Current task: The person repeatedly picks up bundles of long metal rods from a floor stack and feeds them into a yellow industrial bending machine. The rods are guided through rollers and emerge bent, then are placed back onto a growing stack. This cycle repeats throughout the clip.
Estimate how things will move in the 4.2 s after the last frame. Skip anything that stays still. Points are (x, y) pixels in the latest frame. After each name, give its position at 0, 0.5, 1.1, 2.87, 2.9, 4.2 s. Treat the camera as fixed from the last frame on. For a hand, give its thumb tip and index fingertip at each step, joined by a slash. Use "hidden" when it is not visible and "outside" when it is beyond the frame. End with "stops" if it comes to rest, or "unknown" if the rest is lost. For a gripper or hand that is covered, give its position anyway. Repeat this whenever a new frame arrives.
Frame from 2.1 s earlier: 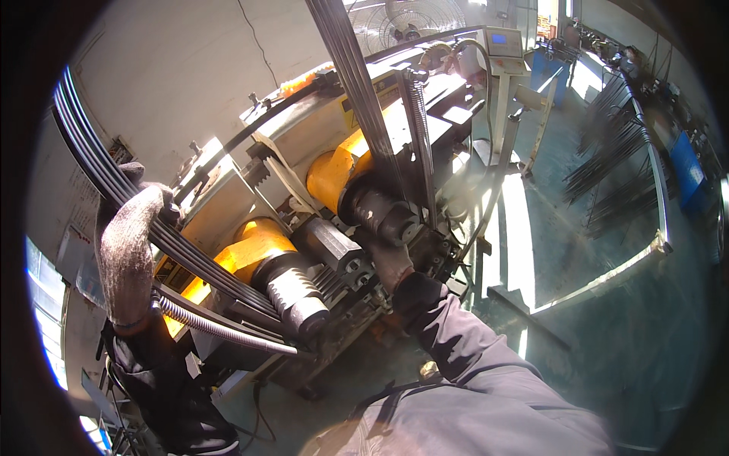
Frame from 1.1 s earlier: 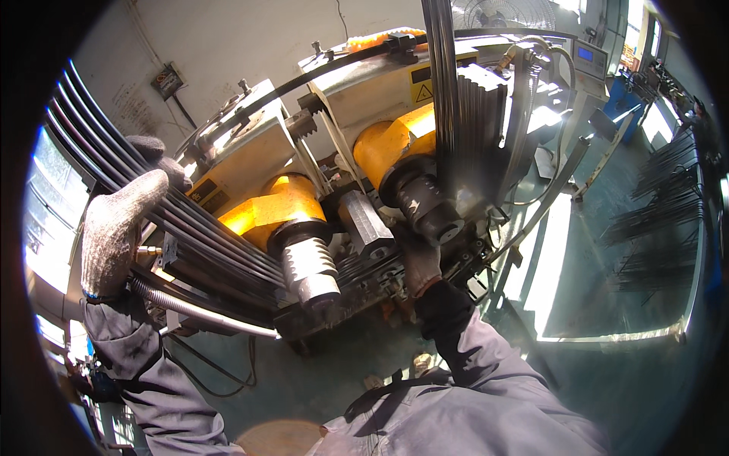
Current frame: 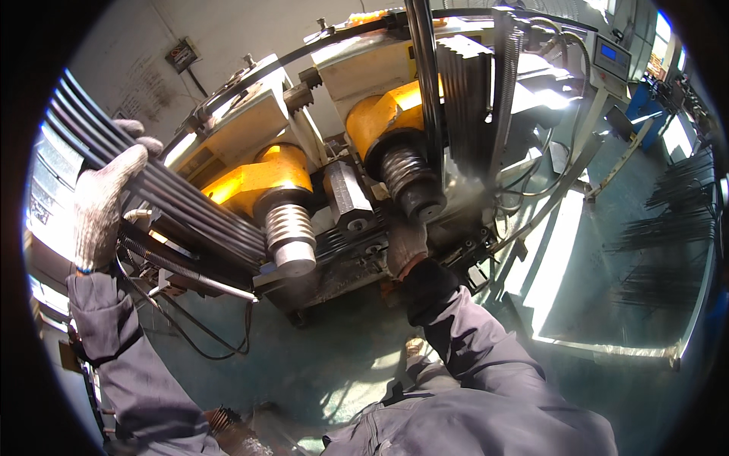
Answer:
bundle of dark metal rods: (339, 243) (538, 422) (692, 285) hidden hidden hidden
left hand: (132, 151)/(139, 133) (213, 406)/(213, 386) (516, 399)/(516, 388) outside outside outside
right hand: (377, 218)/(378, 201) (590, 358)/(590, 354) (697, 304)/(699, 303) outside/(251, 455) outside outside/(251, 455)

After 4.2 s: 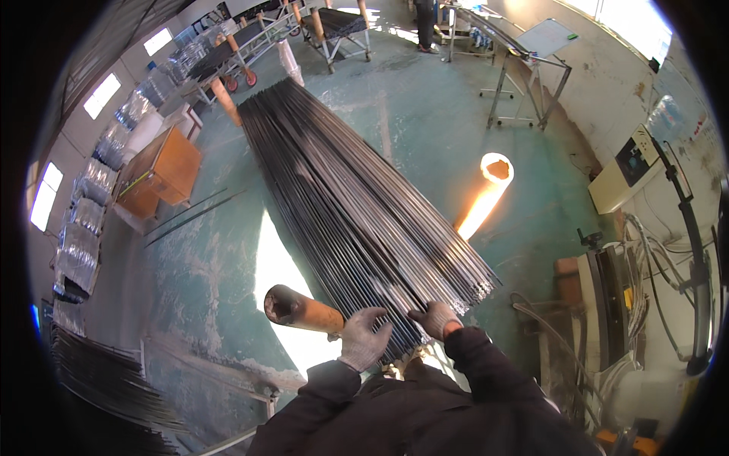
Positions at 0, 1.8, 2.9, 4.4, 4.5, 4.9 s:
bundle of dark metal rods: hidden outside (612, 445) outside (623, 446) (621, 431)
left hand: (389, 323)/(384, 314) (642, 339)/(640, 342) (650, 336)/(647, 340) (643, 354)/(643, 358) (642, 297)/(644, 301) (619, 222)/(622, 222)
right hand: (410, 313)/(428, 316) outside outside outside outside outside

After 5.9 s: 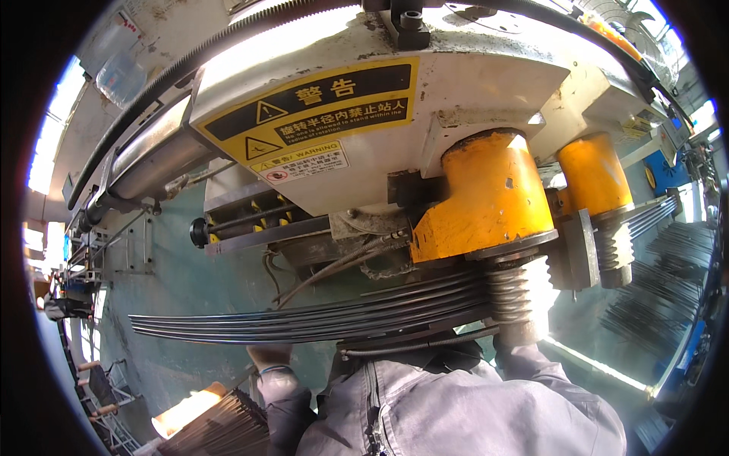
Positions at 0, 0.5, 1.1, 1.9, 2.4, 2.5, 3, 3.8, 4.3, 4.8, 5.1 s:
bundle of dark metal rods: (467, 296) (457, 275) (455, 276) (546, 295) (540, 281) (542, 282) (546, 293) (547, 287) (562, 305) (550, 301) (549, 301)
left hand: (269, 324)/(267, 317) (292, 318)/(292, 305) (229, 317)/(238, 304) (61, 285)/(61, 227) unknown
right hand: (476, 307)/(478, 310) (475, 321)/(478, 324) (567, 283)/(558, 267) (571, 238)/(563, 228) (563, 233)/(562, 211) (566, 233)/(563, 212) (568, 228)/(562, 212) (556, 233)/(557, 212) (552, 239)/(558, 217) (538, 244)/(540, 222) (542, 242)/(538, 224)

